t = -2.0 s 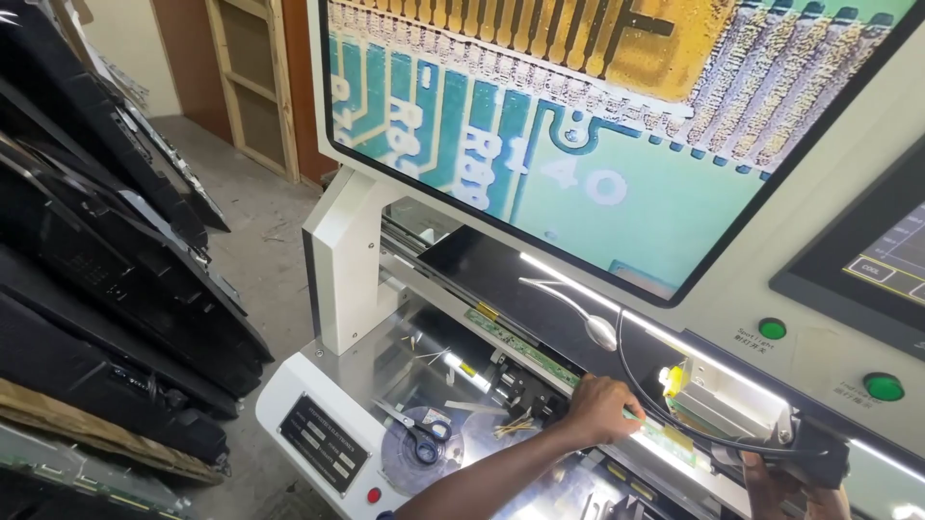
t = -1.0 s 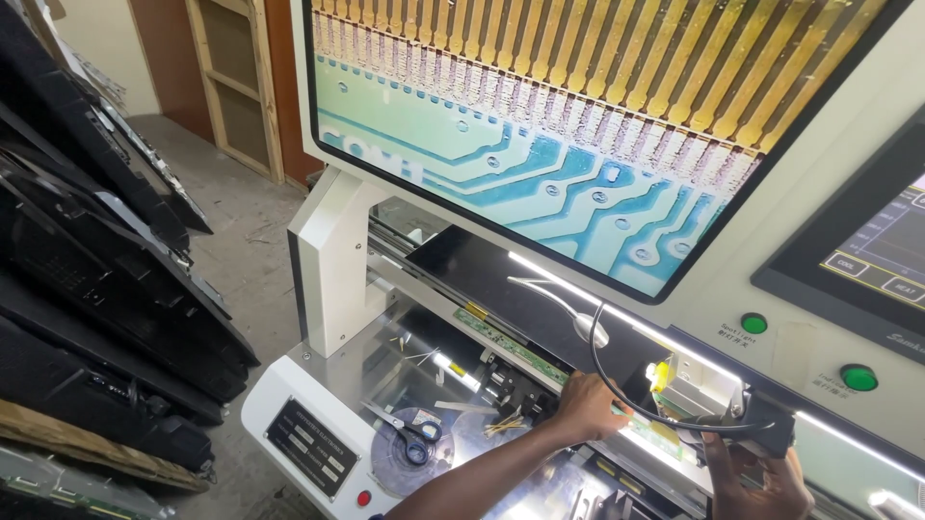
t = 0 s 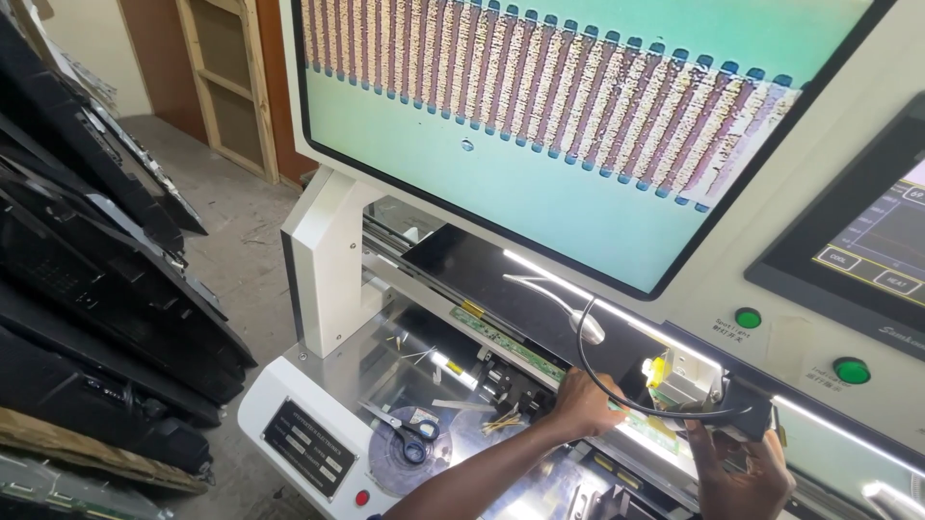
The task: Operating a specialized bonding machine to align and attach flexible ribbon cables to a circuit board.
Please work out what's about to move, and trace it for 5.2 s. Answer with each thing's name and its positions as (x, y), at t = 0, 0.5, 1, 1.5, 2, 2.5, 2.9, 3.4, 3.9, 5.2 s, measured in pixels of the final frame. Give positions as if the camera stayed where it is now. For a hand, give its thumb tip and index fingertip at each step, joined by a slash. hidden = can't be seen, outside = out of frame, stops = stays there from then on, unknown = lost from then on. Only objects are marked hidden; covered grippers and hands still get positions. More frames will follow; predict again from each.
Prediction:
right hand: (696, 422)/(711, 424) (703, 428)/(717, 428) (702, 426)/(716, 425) (701, 434)/(718, 461) (696, 469)/(702, 490) (663, 453)/(661, 452) (660, 452)/(658, 450) (658, 445)/(657, 449) (661, 449)/(654, 441) (699, 459)/(688, 448)

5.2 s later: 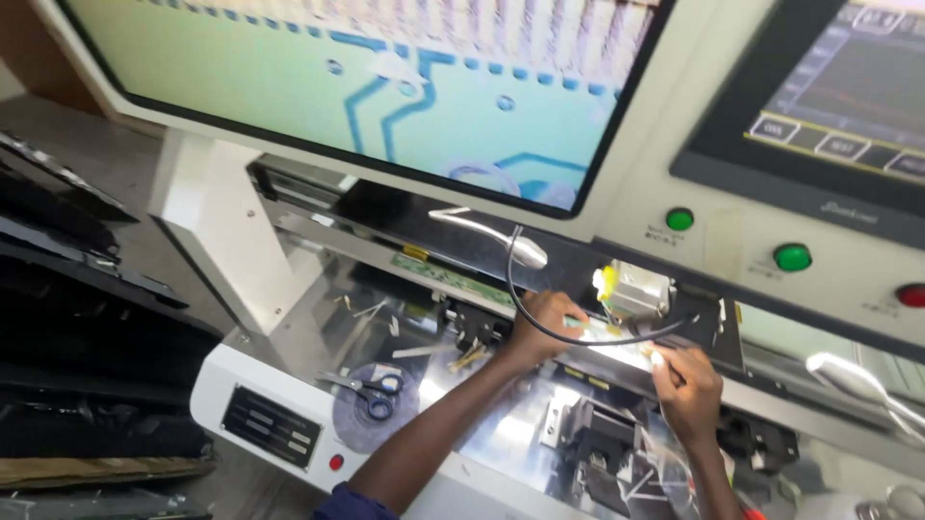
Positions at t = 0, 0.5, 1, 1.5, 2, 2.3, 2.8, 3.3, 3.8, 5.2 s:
left hand: (579, 320)/(584, 316) (576, 324)/(587, 325) (584, 334)/(586, 327) (584, 333)/(588, 323) (584, 328)/(592, 315) (574, 353)/(576, 342) outside outside outside outside
right hand: (656, 355)/(646, 346) (661, 363)/(645, 354) (657, 360)/(651, 355) (656, 356)/(648, 349) (656, 357)/(649, 348) (660, 359)/(652, 351) (674, 359)/(658, 360) (674, 353)/(660, 356) (678, 350)/(662, 353) (699, 359)/(705, 381)

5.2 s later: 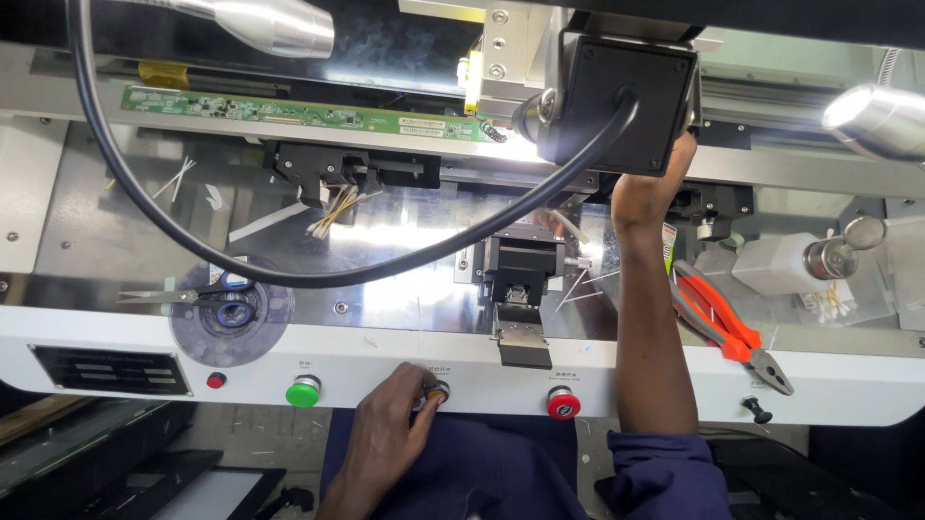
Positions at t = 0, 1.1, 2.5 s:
right hand: (637, 124)/(644, 156) (632, 125)/(624, 98) (624, 137)/(629, 163)

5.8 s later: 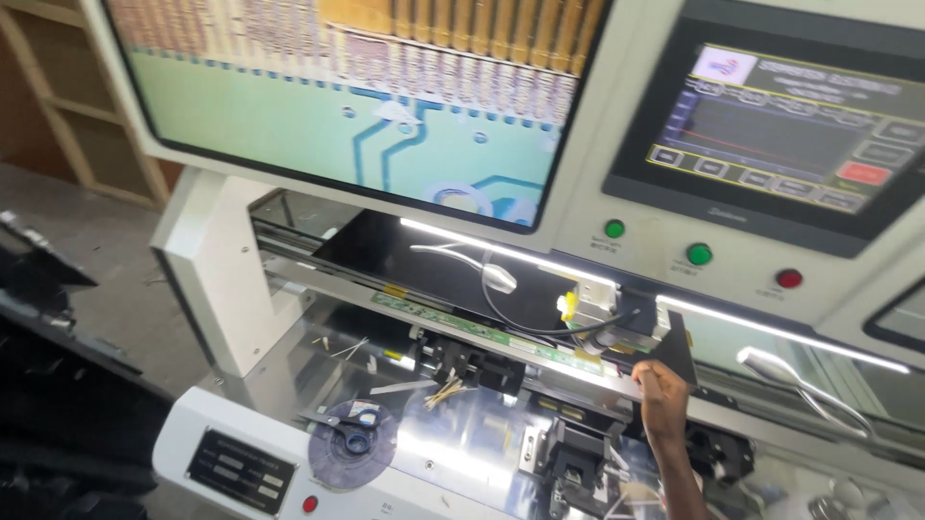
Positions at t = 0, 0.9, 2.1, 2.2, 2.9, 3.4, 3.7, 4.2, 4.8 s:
small thin pale strip: hidden hidden (751, 489) (751, 489) (756, 490) (758, 494) (670, 488) (602, 458) (595, 405)
left hand: (334, 519)/(369, 512) outside (458, 519)/(458, 519) outside/(449, 519) (455, 517)/(456, 517) (467, 501)/(469, 500) (605, 512)/(612, 481) (600, 472)/(601, 460) (578, 405)/(576, 401)
right hand: (644, 373)/(637, 388) (741, 274)/(796, 213) outside outside outside/(745, 518) outside/(757, 502) (673, 507)/(663, 499) (600, 482)/(594, 478) (607, 416)/(604, 415)

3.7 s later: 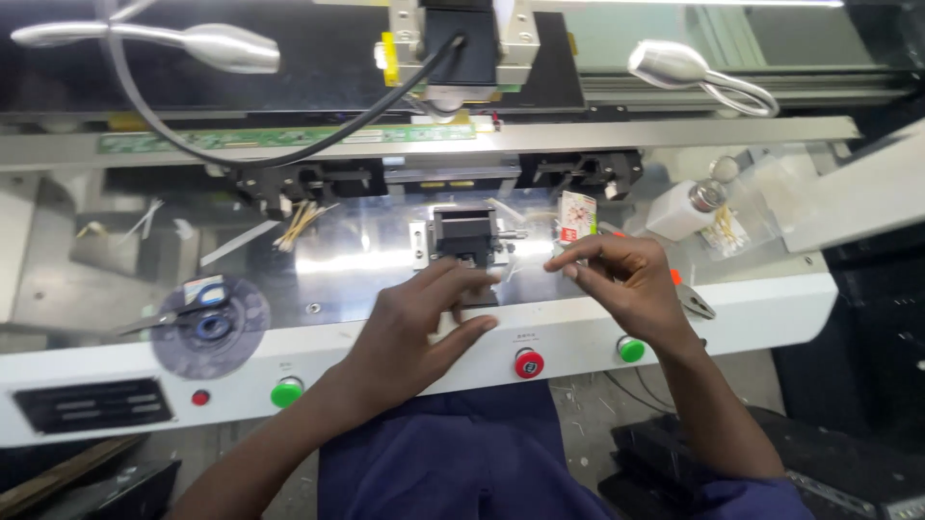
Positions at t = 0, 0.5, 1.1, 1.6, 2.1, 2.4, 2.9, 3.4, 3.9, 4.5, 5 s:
small thin pale strip: (556, 257) (472, 262) (462, 181) (450, 125) stops
left hand: (487, 317)/(489, 279) (475, 273)/(477, 254) (443, 187)/(440, 183) (424, 115)/(421, 117) (419, 115)/(418, 122) stops
right hand: (563, 268)/(552, 263) (479, 281)/(471, 280) (480, 188)/(479, 185) (480, 121)/(488, 114) (483, 120)/(509, 107) (488, 123)/(502, 112) (487, 122)/(496, 112) (488, 121)/(491, 115) (481, 118)/(483, 104) (486, 118)/(487, 111) (489, 120)/(491, 118)

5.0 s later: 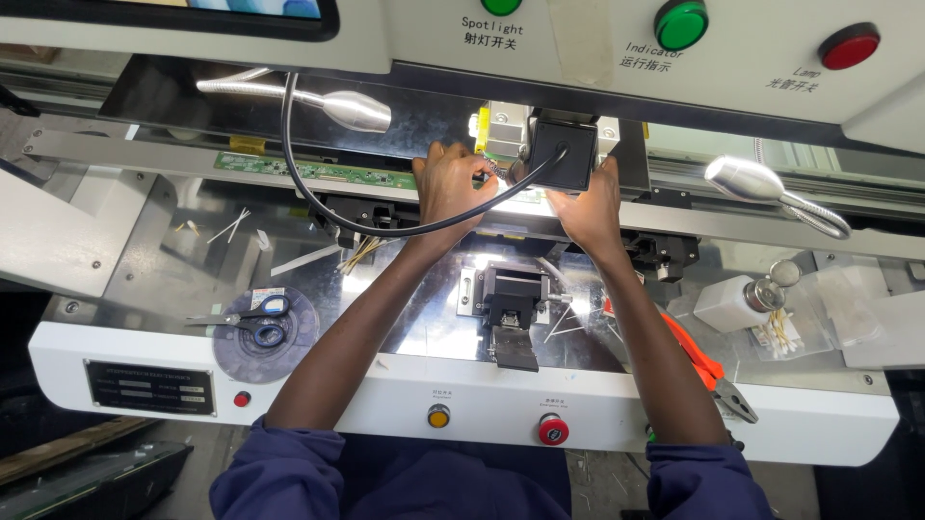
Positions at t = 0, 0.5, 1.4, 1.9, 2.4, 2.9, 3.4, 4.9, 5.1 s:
left hand: (493, 178)/(486, 182) (475, 206)/(469, 205) (366, 433)/(343, 394) (366, 436)/(335, 395) (381, 404)/(393, 386) (407, 381)/(418, 378) stops
right hand: (556, 192)/(559, 191) (577, 200)/(581, 226) (628, 432)/(677, 408) unknown

